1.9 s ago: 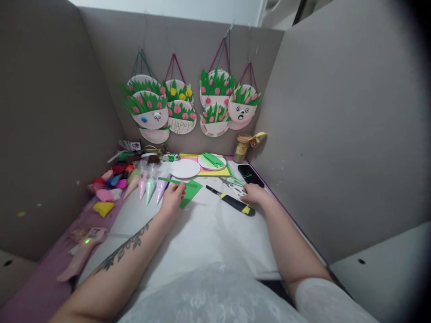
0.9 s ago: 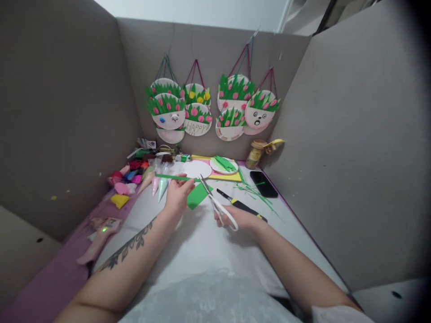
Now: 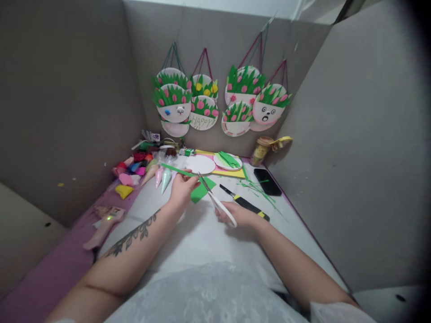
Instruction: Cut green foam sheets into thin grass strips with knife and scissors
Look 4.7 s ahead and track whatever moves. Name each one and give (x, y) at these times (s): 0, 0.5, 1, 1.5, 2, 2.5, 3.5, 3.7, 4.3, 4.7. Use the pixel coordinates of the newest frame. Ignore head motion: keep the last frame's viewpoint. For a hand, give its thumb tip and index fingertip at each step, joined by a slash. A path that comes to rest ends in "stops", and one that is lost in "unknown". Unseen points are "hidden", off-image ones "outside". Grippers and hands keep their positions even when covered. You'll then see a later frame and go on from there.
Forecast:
thin green strip: (179, 170) (179, 172) (181, 171) (180, 169) (181, 166) (185, 166) (191, 167) stops
left hand: (199, 177)/(190, 171) (199, 177)/(191, 172) (200, 178)/(191, 173) (198, 175)/(190, 171) (198, 174)/(189, 171) (199, 174)/(189, 173) (202, 180)/(198, 184) stops

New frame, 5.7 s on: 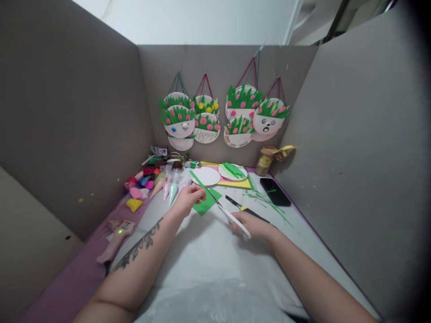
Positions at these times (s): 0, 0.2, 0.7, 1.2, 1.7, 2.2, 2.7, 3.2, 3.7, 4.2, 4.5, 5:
thin green strip: (200, 182) (201, 183) (201, 183) (203, 185) (205, 186) (207, 189) (206, 189) (208, 191) (210, 194) (211, 198) stops

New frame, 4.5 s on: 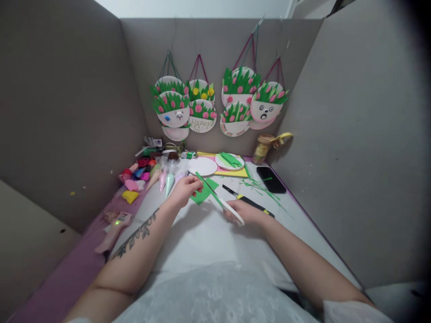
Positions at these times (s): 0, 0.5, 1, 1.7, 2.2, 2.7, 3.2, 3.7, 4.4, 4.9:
white-handled scissors: (222, 201) (221, 201) (220, 201) (221, 201) (221, 200) (232, 188) (238, 186) (228, 186) (249, 185) (257, 187)
thin green strip: (208, 188) (209, 190) (210, 191) (210, 194) (209, 197) (204, 187) (206, 185) (200, 180) (214, 185) (225, 199)
left hand: (204, 183)/(200, 187) (203, 182)/(199, 186) (204, 182)/(200, 185) (204, 183)/(201, 187) (205, 186)/(202, 189) (200, 178)/(196, 181) (209, 183)/(204, 187) (206, 182)/(201, 187) (218, 191)/(217, 194) (229, 206)/(223, 211)
right hand: (230, 219)/(229, 218) (230, 219)/(229, 218) (229, 218)/(227, 217) (229, 217)/(229, 217) (230, 217)/(229, 216) (225, 204)/(227, 203) (223, 201)/(227, 198) (229, 198)/(233, 195) (240, 190)/(237, 190) (224, 198)/(228, 204)

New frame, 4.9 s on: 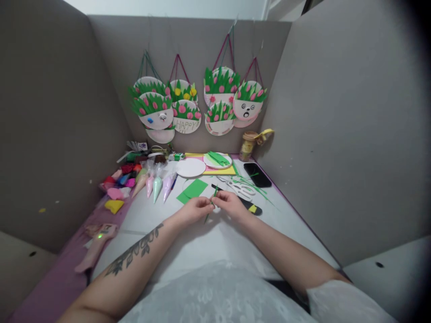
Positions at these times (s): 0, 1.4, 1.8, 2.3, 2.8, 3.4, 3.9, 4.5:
thin green strip: (213, 199) (221, 188) (222, 188) (219, 191) (219, 194) (222, 183) (218, 157) hidden
black and yellow utility knife: (242, 202) (242, 202) (242, 202) (242, 202) (242, 202) (242, 202) (242, 202) (224, 193)
left hand: (217, 206)/(212, 211) (208, 200)/(208, 205) (210, 202)/(210, 207) (201, 194)/(202, 199) (200, 200)/(203, 203) (192, 195)/(195, 198) (193, 197)/(195, 200) (194, 200)/(194, 199)
right hand: (212, 198)/(216, 204) (221, 187)/(223, 191) (216, 192)/(218, 194) (231, 182)/(235, 182) (220, 192)/(221, 189) (233, 184)/(233, 184) (225, 159)/(225, 159) (228, 196)/(225, 200)

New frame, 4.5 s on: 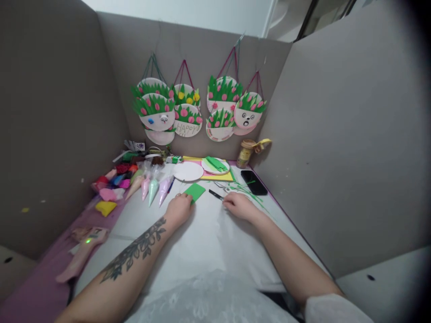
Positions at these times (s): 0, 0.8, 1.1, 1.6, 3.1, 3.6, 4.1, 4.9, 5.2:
black and yellow utility knife: (226, 200) (242, 206) stops
left hand: (191, 205)/(191, 204) (196, 209)/(206, 211) (206, 218)/(212, 220) (189, 204)/(191, 206) (186, 202)/(185, 203) (184, 201)/(185, 203) (182, 203)/(183, 206) (187, 200)/(186, 201) (179, 202)/(178, 204)
right hand: (226, 203)/(223, 206) (213, 206)/(208, 201) (223, 196)/(217, 196) (215, 207)/(209, 205) (201, 200)/(201, 201) (201, 198)/(201, 200) (206, 199)/(206, 200) (198, 198)/(199, 199) (204, 197)/(206, 197)

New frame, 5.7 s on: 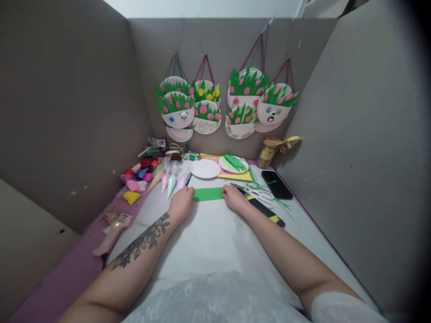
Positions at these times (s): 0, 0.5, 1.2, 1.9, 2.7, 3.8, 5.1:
left hand: (192, 197)/(194, 196) (204, 203)/(208, 201) (186, 199)/(189, 201) (205, 200)/(206, 201) (196, 197)/(196, 200) (193, 195)/(192, 195) (191, 201)/(191, 204)
right hand: (225, 195)/(223, 194) (219, 198)/(210, 197) (233, 195)/(228, 195) (215, 199)/(214, 200) (221, 196)/(221, 198) (224, 194)/(223, 194) (230, 201)/(227, 201)

